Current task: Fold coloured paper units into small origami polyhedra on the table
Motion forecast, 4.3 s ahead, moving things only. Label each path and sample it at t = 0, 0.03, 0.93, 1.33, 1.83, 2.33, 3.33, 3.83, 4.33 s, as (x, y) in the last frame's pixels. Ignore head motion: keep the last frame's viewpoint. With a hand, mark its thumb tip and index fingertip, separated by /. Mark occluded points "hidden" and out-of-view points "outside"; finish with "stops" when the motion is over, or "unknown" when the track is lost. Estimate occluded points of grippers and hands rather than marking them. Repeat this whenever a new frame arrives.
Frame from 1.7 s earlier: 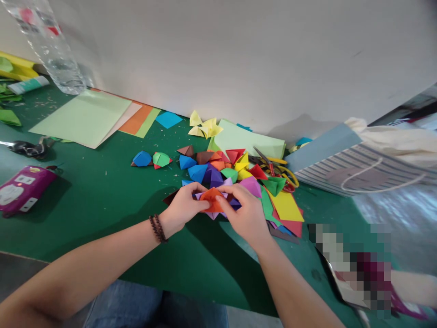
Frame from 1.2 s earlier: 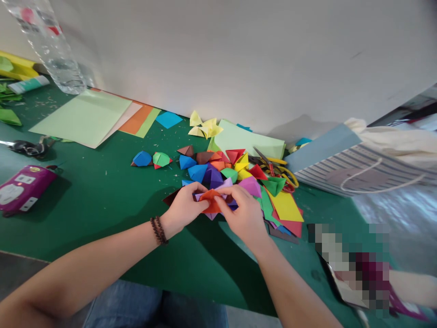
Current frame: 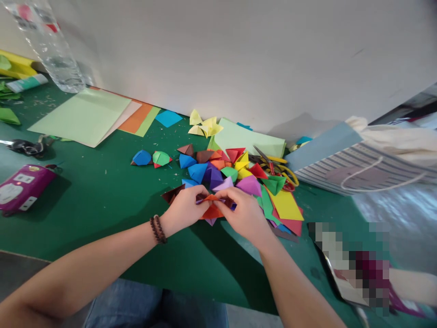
left hand: (209, 201)/(210, 204) (208, 201)/(210, 204) (209, 195)/(206, 202) (211, 198)/(213, 204) (213, 202)/(213, 209) (212, 194)/(214, 196) (212, 194)/(211, 196) (214, 195)/(213, 197) (205, 201)/(209, 192)
right hand: (218, 201)/(214, 199) (218, 201)/(214, 198) (218, 197)/(212, 198) (217, 196)/(217, 200) (220, 205)/(226, 215) (217, 201)/(227, 207) (219, 202)/(226, 210) (218, 201)/(224, 209) (215, 200)/(214, 208)

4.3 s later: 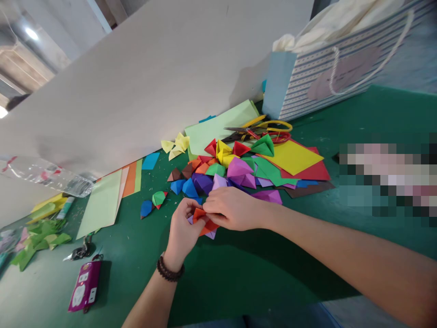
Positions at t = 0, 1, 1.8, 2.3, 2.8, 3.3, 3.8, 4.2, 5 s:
orange and lilac origami piece: (205, 222) (205, 224) (201, 221) (201, 223) (202, 222) (200, 219) (201, 221) (201, 220) (196, 214)
left hand: (204, 219)/(201, 210) (210, 218)/(199, 214) (205, 212)/(196, 207) (205, 214)/(194, 208) (207, 213)/(193, 206) (208, 216)/(197, 205) (208, 215)/(196, 210) (204, 216)/(201, 207) (198, 206)/(192, 201)
right hand: (208, 215)/(214, 221) (213, 213)/(226, 218) (211, 213)/(224, 218) (208, 213)/(213, 217) (204, 210)/(221, 213) (201, 210)/(205, 210) (206, 211)/(217, 218) (204, 211)/(213, 218) (198, 207)/(202, 203)

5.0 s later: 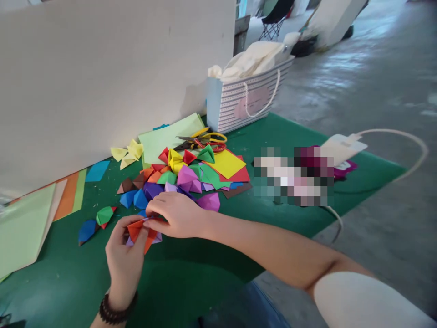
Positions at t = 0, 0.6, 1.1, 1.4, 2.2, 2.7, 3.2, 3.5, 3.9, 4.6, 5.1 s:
orange and lilac origami piece: (142, 234) (148, 236) (147, 233) (148, 234) (146, 231) (156, 233) (154, 224) (160, 231) (158, 236) stops
left hand: (145, 225)/(140, 218) (149, 225)/(144, 219) (148, 223)/(141, 218) (150, 225)/(144, 220) (142, 224)/(136, 224) (147, 226)/(147, 231) (144, 225)/(143, 227) (155, 232)/(151, 221) (154, 225)/(157, 223) (155, 226)/(155, 225) (150, 223)/(154, 223)
right hand: (143, 226)/(148, 221) (148, 221)/(149, 225) (152, 216)/(152, 220) (155, 221)/(150, 222) (155, 225)/(160, 226) (159, 220)/(168, 227) (162, 219)/(161, 217) (163, 219)/(163, 220) (160, 223)/(156, 222) (158, 224)/(161, 231) (158, 222)/(153, 225)

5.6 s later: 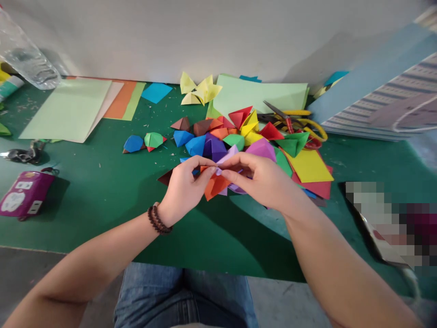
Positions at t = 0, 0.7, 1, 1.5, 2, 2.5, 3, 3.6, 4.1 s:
left hand: (214, 169)/(218, 170) (214, 170)/(220, 171) (214, 174)/(219, 170) (210, 172)/(218, 171) (212, 171)/(219, 172) (215, 167)/(217, 169) (215, 171)/(220, 174) (214, 175)/(222, 178) (214, 170)/(221, 171)
right hand: (220, 172)/(218, 171) (228, 174)/(228, 180) (227, 172)/(228, 179) (226, 173)/(225, 178) (226, 172)/(228, 184) (226, 170)/(230, 180) (226, 173)/(229, 184) (225, 174)/(225, 181) (226, 171)/(227, 182)

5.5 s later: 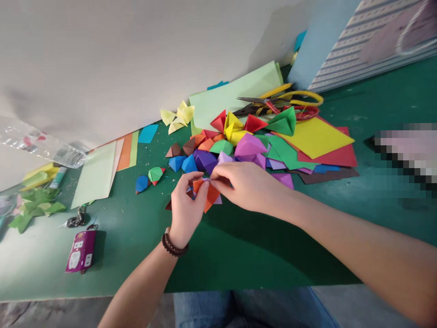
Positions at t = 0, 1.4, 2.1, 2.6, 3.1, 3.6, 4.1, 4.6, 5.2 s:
orange and lilac origami piece: (208, 192) (196, 185) (210, 186) (210, 189) (215, 187) (209, 188) (207, 192) (212, 193) (216, 200)
left hand: (206, 182)/(204, 177) (180, 183)/(182, 182) (201, 187)/(211, 186) (202, 195)/(204, 205) (215, 207)/(199, 210) (209, 198)/(206, 200) (199, 195)/(202, 207) (205, 192)/(197, 207) (204, 190)/(206, 196)
right hand: (215, 181)/(216, 186) (211, 173)/(216, 172) (215, 179)/(216, 177) (214, 186)/(211, 185) (228, 181)/(230, 185) (216, 189)/(211, 194) (211, 189)/(202, 182) (212, 185)/(209, 182) (213, 189)/(204, 186)

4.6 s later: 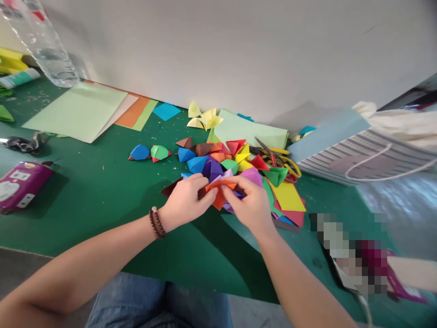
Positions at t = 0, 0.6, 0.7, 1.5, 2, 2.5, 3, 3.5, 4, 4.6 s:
orange and lilac origami piece: (220, 193) (219, 201) (220, 201) (219, 204) (218, 206) (214, 202) (215, 198) (215, 198) (216, 193) (220, 185)
left hand: (214, 189)/(201, 199) (213, 188)/(212, 193) (215, 188)/(214, 193) (218, 193)/(219, 196) (214, 194)/(218, 197) (214, 190)/(216, 193) (213, 187)/(214, 189) (212, 189)/(214, 194) (214, 185)/(217, 189) (215, 184)/(223, 180)
right hand: (223, 187)/(218, 183) (222, 191)/(215, 184) (224, 189)/(218, 185) (227, 193)/(221, 196) (222, 195)/(222, 199) (222, 191)/(222, 195) (222, 190)/(219, 194) (223, 191)/(223, 198) (223, 188)/(219, 193) (229, 184)/(219, 183)

